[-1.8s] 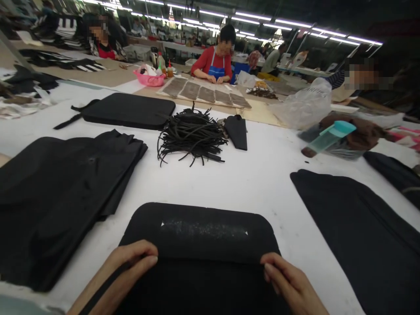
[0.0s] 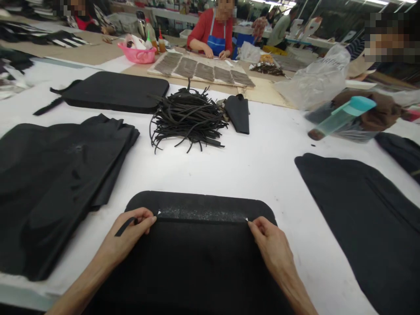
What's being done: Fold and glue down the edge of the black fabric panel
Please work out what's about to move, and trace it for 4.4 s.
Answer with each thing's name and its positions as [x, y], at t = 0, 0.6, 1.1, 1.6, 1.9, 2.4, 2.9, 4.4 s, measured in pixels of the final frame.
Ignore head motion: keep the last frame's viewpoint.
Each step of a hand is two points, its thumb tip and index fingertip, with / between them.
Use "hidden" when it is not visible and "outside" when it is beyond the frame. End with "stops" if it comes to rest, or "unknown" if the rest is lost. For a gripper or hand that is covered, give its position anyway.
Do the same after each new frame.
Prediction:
left hand: [156, 216]/[151, 228] [151, 218]/[152, 224] [152, 218]/[151, 223] [154, 217]/[152, 222] [156, 215]/[151, 221] [158, 216]/[150, 223] [156, 215]/[151, 220] [135, 249]/[172, 229]

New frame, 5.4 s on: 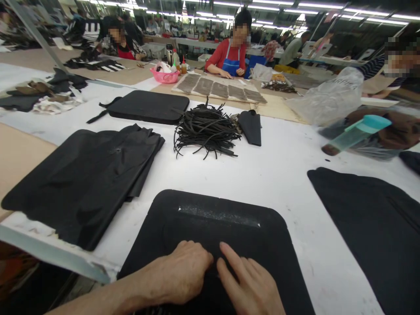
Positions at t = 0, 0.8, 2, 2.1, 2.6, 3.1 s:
thin black strip: hidden [220, 217] [218, 212] [218, 211] [222, 212] [228, 214]
left hand: [196, 271]/[204, 277] [180, 207]/[178, 210] [178, 202]/[175, 205] [177, 202]/[175, 204] [176, 214]/[190, 205] [177, 218]/[200, 208]
right hand: [232, 270]/[219, 265] [260, 225]/[265, 236] [258, 216]/[263, 228] [259, 216]/[264, 228] stops

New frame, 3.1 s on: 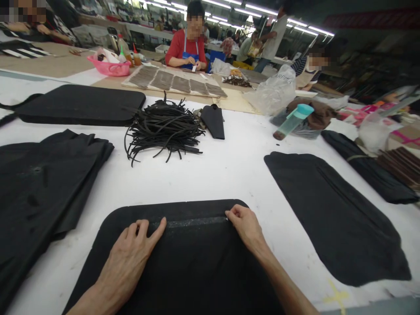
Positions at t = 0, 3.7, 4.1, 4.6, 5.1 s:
black fabric panel with a slit: [184, 264] [185, 239] [177, 272] [182, 273] [184, 267]
left hand: [134, 241]/[164, 220] [181, 255]/[198, 246] [178, 263]/[197, 249] [208, 233]/[212, 235] [200, 236]/[200, 239]
right hand: [229, 212]/[232, 221] [197, 209]/[201, 208] [212, 195]/[210, 197] [212, 199]/[213, 201] [221, 228]/[214, 230]

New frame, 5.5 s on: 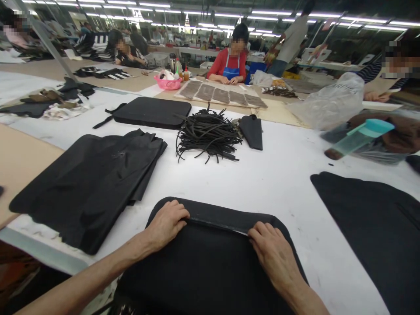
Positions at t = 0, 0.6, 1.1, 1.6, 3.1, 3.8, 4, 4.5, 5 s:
black fabric panel with a slit: [210, 264] [215, 267] [216, 268] [216, 270] [217, 269] [216, 262] [215, 262] [216, 273] [213, 265]
left hand: [183, 222]/[187, 222] [204, 227]/[208, 231] [205, 232]/[208, 235] [202, 238]/[211, 238] [180, 240]/[193, 230] [170, 228]/[179, 226] [172, 230]/[181, 225] [167, 228]/[187, 224] [168, 222]/[182, 221]
right hand: [254, 237]/[251, 243] [225, 231]/[220, 233] [227, 238]/[220, 235] [228, 244]/[221, 236] [277, 259]/[270, 249] [200, 239]/[185, 223] [198, 237]/[184, 221] [234, 254]/[223, 235] [278, 259]/[269, 248]

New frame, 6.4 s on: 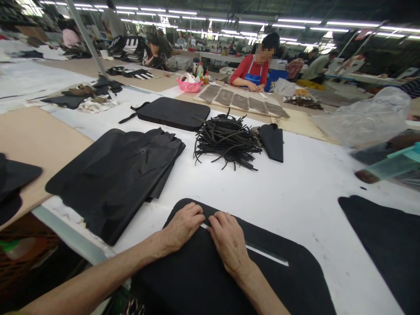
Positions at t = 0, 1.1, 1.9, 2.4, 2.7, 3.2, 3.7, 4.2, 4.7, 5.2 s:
black fabric panel with a slit: [230, 268] [227, 275] [226, 273] [228, 278] [227, 277] [230, 279] [230, 281] [226, 281] [226, 278] [226, 277]
left hand: [202, 220]/[203, 225] [204, 216]/[205, 222] [199, 215]/[201, 219] [207, 227]/[209, 233] [205, 236]/[216, 224] [213, 243]/[237, 236] [197, 229]/[208, 220] [223, 245]/[233, 236] stops
right hand: [212, 225]/[210, 225] [259, 241]/[256, 247] [258, 239]/[257, 247] [259, 238]/[258, 246] [261, 236]/[259, 244] [262, 236]/[259, 242] [261, 236]/[259, 243] [253, 234]/[251, 240] [268, 244]/[267, 244] [274, 243]/[276, 250]

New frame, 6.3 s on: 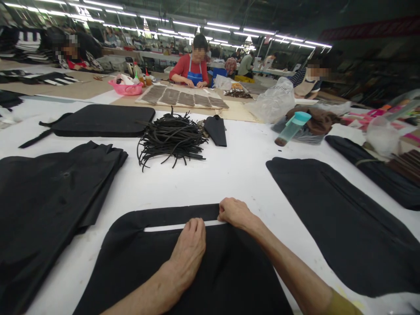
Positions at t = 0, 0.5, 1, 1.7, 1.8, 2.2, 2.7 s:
black fabric panel with a slit: [184, 266] [183, 264] [183, 265] [184, 267] [183, 267] [192, 267] [191, 268]
left hand: [195, 237]/[202, 224] [205, 230]/[220, 219] [206, 230]/[222, 219] [198, 235]/[207, 220] [184, 238]/[195, 222] [177, 276]/[188, 230] [164, 269]/[168, 239]
right hand: [224, 219]/[223, 217] [227, 216]/[229, 213] [229, 219]/[229, 218] [224, 218]/[224, 222] [220, 217]/[224, 222] [231, 216]/[232, 220] [166, 221]/[165, 224]

